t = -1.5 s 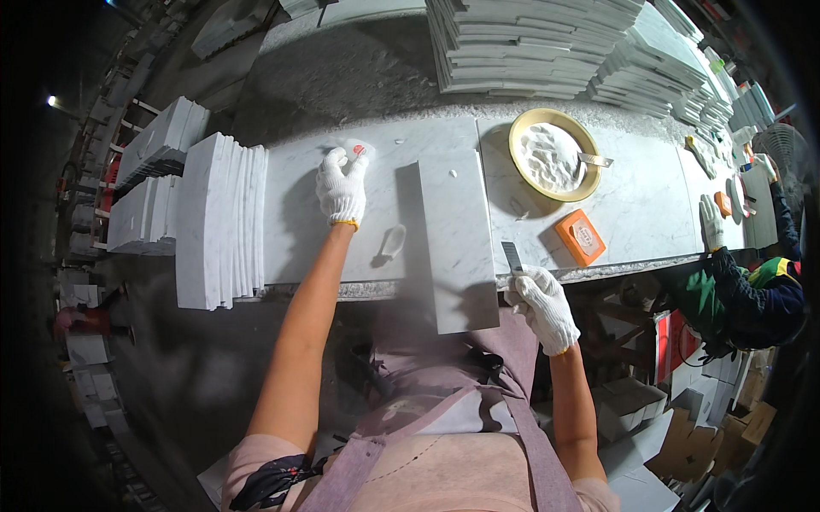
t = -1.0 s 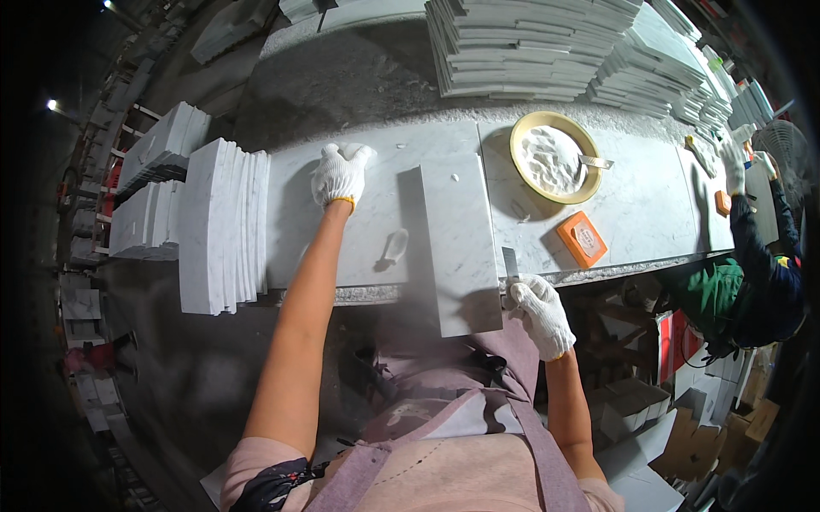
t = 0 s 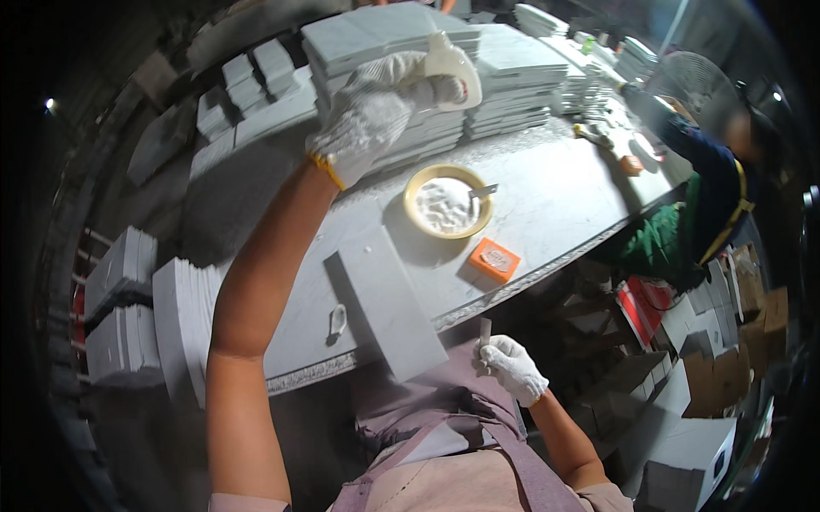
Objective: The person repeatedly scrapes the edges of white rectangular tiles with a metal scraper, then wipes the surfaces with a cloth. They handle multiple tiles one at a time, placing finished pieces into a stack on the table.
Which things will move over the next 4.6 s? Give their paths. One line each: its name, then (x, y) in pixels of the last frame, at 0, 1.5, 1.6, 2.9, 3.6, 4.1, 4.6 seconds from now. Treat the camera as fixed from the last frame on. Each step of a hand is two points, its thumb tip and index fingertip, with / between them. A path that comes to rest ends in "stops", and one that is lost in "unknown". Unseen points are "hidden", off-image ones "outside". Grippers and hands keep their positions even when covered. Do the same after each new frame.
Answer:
small white glue bottle: (451, 74) (398, 176) (382, 193) (386, 305) (385, 301) (349, 279) (334, 259)
metal scraper blade: (486, 333) (486, 323) (484, 320) (372, 249) (367, 242) (412, 256) (421, 257)
left hand: (450, 96)/(437, 83) (406, 189)/(398, 165) (373, 220)/(366, 191) (397, 315)/(380, 299) (390, 312)/(381, 295) (354, 285)/(342, 275) (337, 271)/(329, 251)
right hand: (485, 350)/(480, 349) (491, 345)/(486, 343) (488, 339)/(483, 336) (393, 256)/(381, 246) (385, 254)/(377, 245) (431, 280)/(420, 253) (439, 281)/(429, 261)

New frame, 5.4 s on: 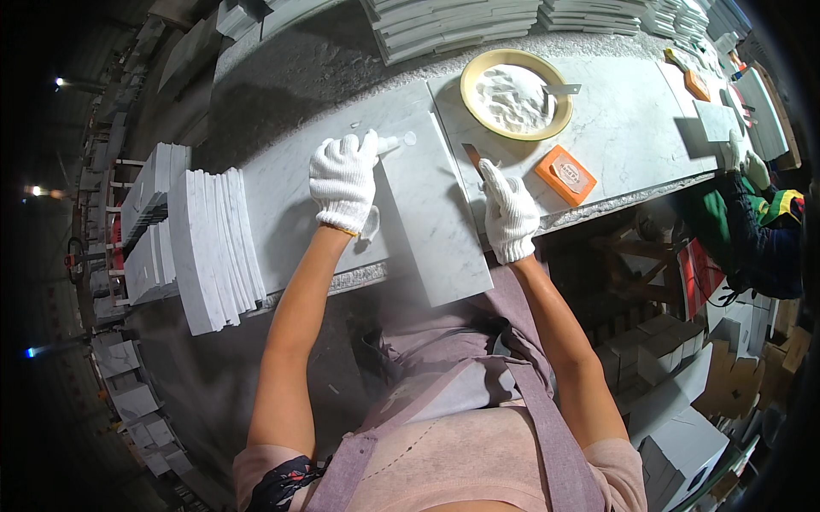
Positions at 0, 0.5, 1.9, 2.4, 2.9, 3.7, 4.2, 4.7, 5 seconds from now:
small white glue bottle: (377, 147) (378, 145) (315, 148) stops
metal scraper blade: (474, 159) (474, 158) (473, 158) (478, 159) (480, 160) (478, 162) (477, 160) (480, 158) (514, 123)
left hand: (368, 157)/(370, 137) (367, 152)/(370, 135) (325, 148)/(312, 151) (332, 163)/(310, 148) (374, 182)/(363, 161) (406, 149)/(396, 121) (404, 147)/(389, 118) (451, 220)/(436, 184) (458, 241)/(450, 212)
right hand: (495, 188)/(483, 162) (492, 189)/(482, 163) (489, 188)/(484, 158) (495, 187)/(492, 156) (496, 186)/(495, 158) (495, 190)/(491, 161) (494, 189)/(490, 161) (503, 177)/(498, 152) (527, 135)/(524, 120)

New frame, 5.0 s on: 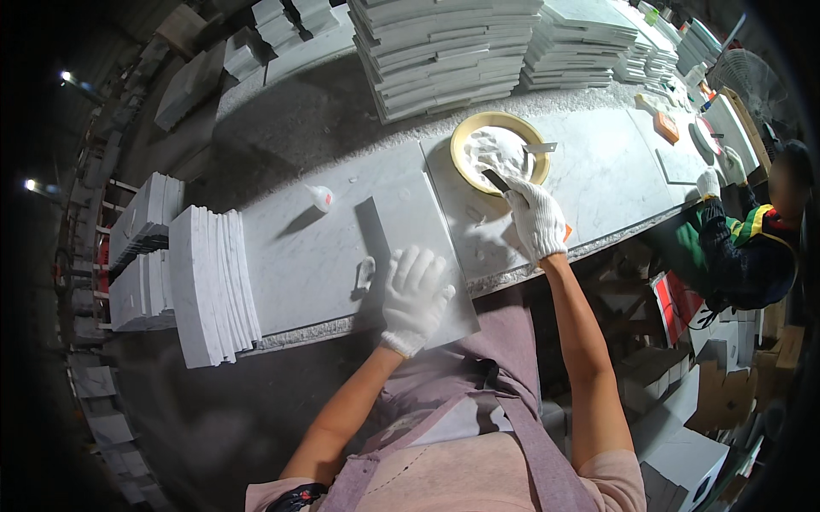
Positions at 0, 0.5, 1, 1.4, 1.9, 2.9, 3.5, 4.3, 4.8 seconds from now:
metal scraper blade: (497, 182) (492, 178) (485, 181) (432, 198) (430, 199) (507, 259) (497, 280) (540, 264) (490, 220)
left hand: (447, 289)/(440, 263) (446, 290)/(440, 264) (447, 292)/(441, 265) (451, 289)/(440, 263) (451, 289)/(442, 263) (414, 188)/(397, 168) (411, 192)/(401, 173) (457, 238)/(447, 205) (409, 207)/(390, 182)
right hand: (509, 192)/(506, 178) (505, 184)/(500, 180) (498, 189)/(494, 181) (450, 205)/(445, 194) (449, 206)/(442, 196) (519, 274)/(518, 258) (511, 294)/(505, 279) (525, 286)/(516, 283) (491, 246)/(487, 233)

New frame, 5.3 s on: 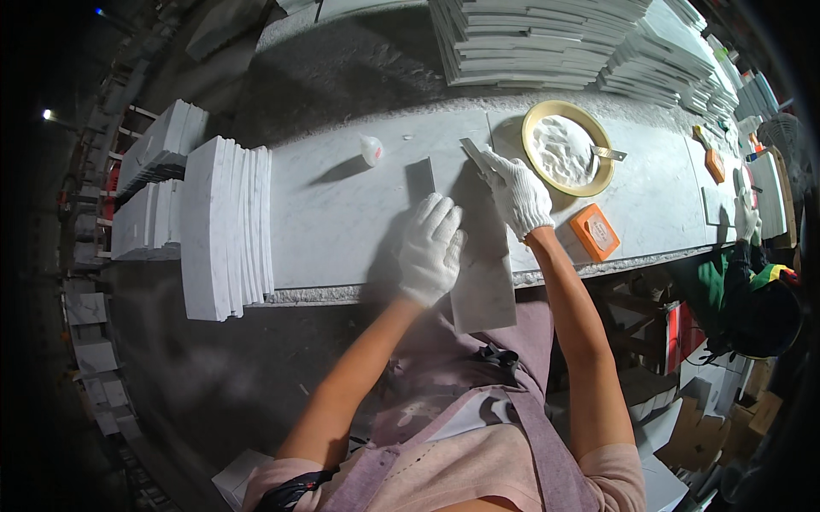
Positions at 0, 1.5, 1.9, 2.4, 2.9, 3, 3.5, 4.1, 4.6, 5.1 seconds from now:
metal scraper blade: (475, 156) (462, 147) (455, 168) (554, 270) (564, 277) (559, 274) (552, 284) (470, 162) (465, 162) (490, 198)
left hand: (456, 231)/(457, 209) (458, 233)/(456, 216) (459, 233)/(454, 216) (483, 250)/(487, 220) (486, 222)/(483, 189) (489, 204)/(483, 170) (482, 216)/(474, 190) (468, 267)/(466, 248) (466, 267)/(468, 248) (483, 231)/(472, 223)
right hand: (493, 174)/(485, 154) (492, 168)/(471, 150) (489, 179)/(468, 163) (554, 294)/(542, 285) (557, 295)/(546, 291) (553, 295)/(543, 293) (546, 292)/(540, 293) (494, 177)/(484, 162) (492, 177)/(480, 164) (511, 232)/(504, 200)

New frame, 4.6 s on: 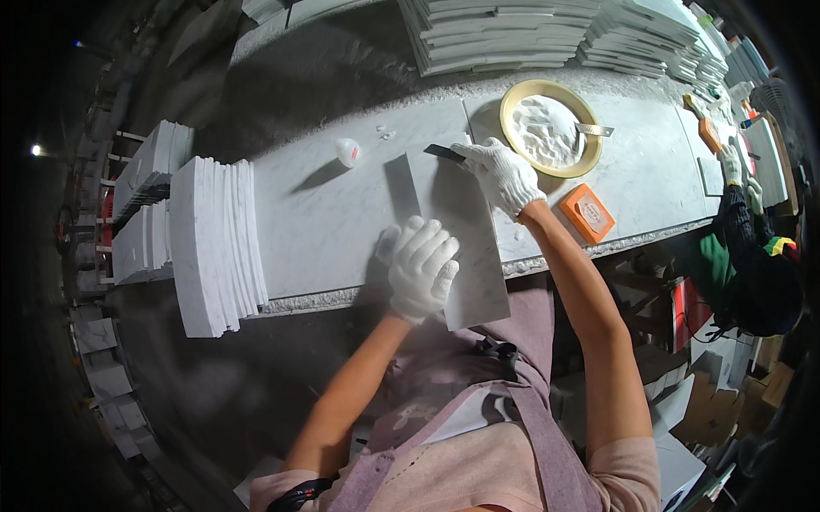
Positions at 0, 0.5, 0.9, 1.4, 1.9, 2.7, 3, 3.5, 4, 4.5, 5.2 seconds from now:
metal scraper blade: (445, 154) (470, 188) (503, 208) (576, 172) (576, 198) (473, 257) (475, 264) (476, 263) (483, 256) (484, 257) (475, 260)
metal scraper blade: (594, 131) (594, 131) (594, 131) (594, 131) (594, 131) (588, 128) (596, 123) (499, 245) (473, 266) (482, 261) (485, 254)
left hand: (453, 261)/(454, 242) (465, 223)/(454, 216) (484, 210)/(480, 213) (528, 310)/(527, 289) (566, 254)/(561, 237) (464, 284)/(460, 274) (468, 292)/(458, 276) (472, 286)/(464, 282) (471, 284)/(470, 284) (470, 282)/(467, 281) (464, 282)/(464, 282)
right hand: (473, 166)/(460, 153) (495, 222)/(486, 190) (531, 234)/(525, 206) (599, 198)/(588, 183) (593, 235)/(591, 215) (588, 129)/(597, 120) (609, 133)/(608, 135) (509, 267)/(510, 242) (491, 290)/(481, 265) (505, 287)/(487, 260) (492, 283)/(483, 255)

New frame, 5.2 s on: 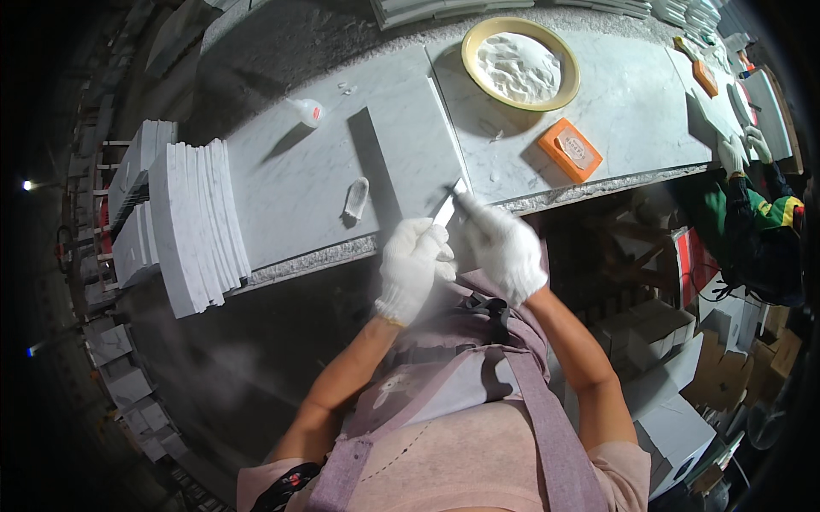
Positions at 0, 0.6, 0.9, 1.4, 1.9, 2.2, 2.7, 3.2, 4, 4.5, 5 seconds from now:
metal scraper blade: (448, 206) (449, 199) (449, 199) (446, 199) (441, 214) (440, 212) (407, 194) (441, 146) (483, 66) (473, 70) (473, 70)
metal scraper blade: (457, 198) (446, 210) (437, 217) (431, 215) (465, 198) (459, 197) (481, 189) (518, 161) (563, 89) stops
left hand: (437, 231)/(439, 231) (437, 225)/(429, 223) (436, 226)/(433, 226) (431, 226)/(431, 225) (427, 235)/(428, 217) (428, 233)/(430, 217) (404, 216)/(398, 199) (414, 169)/(408, 157) (469, 54)/(438, 46) (501, 314)/(522, 272) (501, 266)/(477, 245)
right hand: (468, 229)/(455, 200) (473, 235)/(451, 212) (473, 229)/(451, 202) (459, 238)/(446, 208) (476, 232)/(458, 205) (476, 233)/(455, 208) (486, 221)/(484, 186) (532, 188)/(533, 159) (570, 86)/(574, 76) (598, 181)/(610, 152) (598, 188)/(607, 154)

